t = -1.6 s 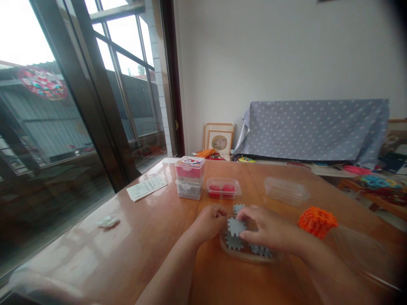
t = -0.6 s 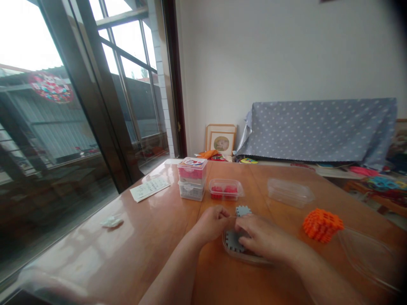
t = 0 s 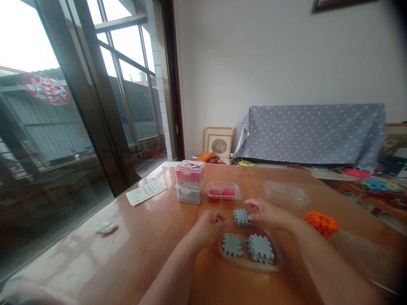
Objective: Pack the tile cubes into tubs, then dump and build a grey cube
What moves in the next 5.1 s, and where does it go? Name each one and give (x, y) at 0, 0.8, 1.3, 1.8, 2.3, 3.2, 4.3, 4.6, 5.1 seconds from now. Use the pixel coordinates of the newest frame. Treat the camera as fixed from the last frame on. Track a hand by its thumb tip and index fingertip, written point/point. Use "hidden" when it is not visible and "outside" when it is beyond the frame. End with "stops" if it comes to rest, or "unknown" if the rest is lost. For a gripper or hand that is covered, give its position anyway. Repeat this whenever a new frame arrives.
grey interlocking tile: (241, 214) (241, 218) (241, 218) (242, 219) (236, 239) (230, 241) (233, 238) (237, 245) (237, 245)
right hand: (250, 218)/(244, 206) (248, 217)/(245, 211) (248, 218)/(248, 218) (250, 217)/(250, 217) (246, 232)/(245, 232) (230, 250)/(232, 236) (238, 245)/(235, 236) (256, 223)/(255, 218) (267, 217)/(275, 231)

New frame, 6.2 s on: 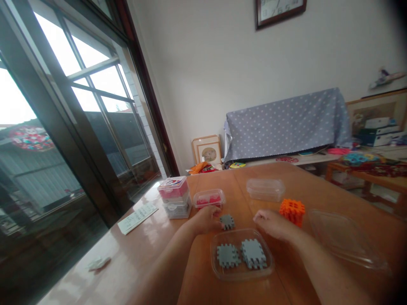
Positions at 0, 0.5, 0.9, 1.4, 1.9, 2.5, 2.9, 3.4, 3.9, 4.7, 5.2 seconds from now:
grey interlocking tile: (227, 220) (227, 220) (224, 214) (227, 244) (227, 253) (230, 253) (229, 252) (228, 253) (228, 253) hidden hidden
grey interlocking tile: hidden hidden hidden (226, 221) (226, 221) (226, 221) (226, 221) (226, 221) (227, 219) (227, 243) (227, 250)
left hand: (224, 228)/(223, 217) (224, 231)/(224, 220) (221, 222)/(219, 214) (226, 264)/(225, 240) (228, 275)/(225, 251) (233, 269)/(240, 251) (229, 264)/(238, 248) (222, 224)/(223, 218) (226, 231)/(225, 222) (228, 262)/(228, 236) (225, 270)/(227, 243)

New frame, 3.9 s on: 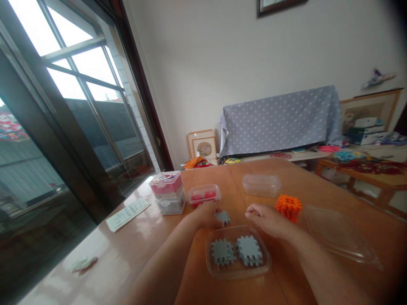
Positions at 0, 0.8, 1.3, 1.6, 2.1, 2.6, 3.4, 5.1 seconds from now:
grey interlocking tile: (223, 216) (223, 242) (222, 248) (222, 249) (221, 248) (221, 248) (221, 248) hidden
grey interlocking tile: hidden (223, 220) (223, 220) (223, 220) (223, 220) (223, 217) (218, 220) (221, 246)
left hand: (221, 228)/(220, 219) (223, 261)/(223, 234) (219, 269)/(222, 241) (223, 267)/(232, 244) (216, 221)/(216, 213) (222, 228)/(218, 220) (218, 233)/(215, 216) unknown

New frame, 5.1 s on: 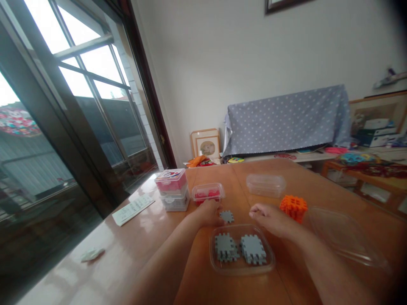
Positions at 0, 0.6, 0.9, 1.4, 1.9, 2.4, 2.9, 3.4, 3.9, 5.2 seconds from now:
grey interlocking tile: (226, 217) (224, 210) (222, 219) (224, 239) (225, 242) (216, 230) stops
clear plastic tub for grey tiles: (242, 250) (242, 250) (242, 250) (242, 250) (242, 250) (239, 243) (233, 234) (228, 232) stops
right hand: (251, 214)/(252, 219) (251, 214)/(252, 218) (251, 214)/(251, 219) (251, 214)/(251, 219) (250, 216)/(253, 222) (249, 223)/(248, 223) (243, 215)/(244, 219) (249, 206)/(250, 210) (327, 246)/(330, 254) unknown

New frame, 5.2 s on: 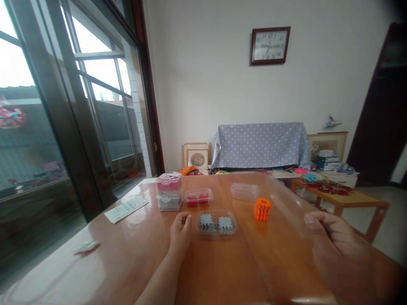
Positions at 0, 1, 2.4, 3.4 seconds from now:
large clear plastic lid: hidden (221, 221) (219, 226) (223, 230)
left hand: (192, 215)/(191, 217) (198, 214)/(199, 214) (200, 219)/(199, 220) (145, 193)/(151, 195)

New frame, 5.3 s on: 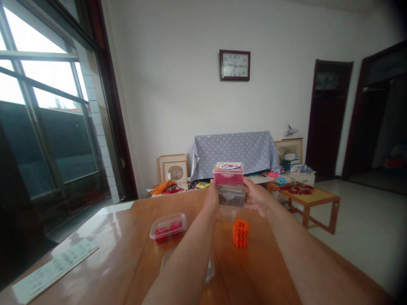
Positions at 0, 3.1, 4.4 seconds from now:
stacked pink and grey storage boxes: (229, 185) (249, 203) (249, 203)
small clear plastic lid: (227, 213) (227, 213) (212, 202)
left hand: (214, 179)/(225, 183) (179, 214)/(179, 215) (209, 213)/(209, 212)
right hand: (243, 178)/(236, 186) (213, 235)/(213, 234) (216, 232)/(216, 238)

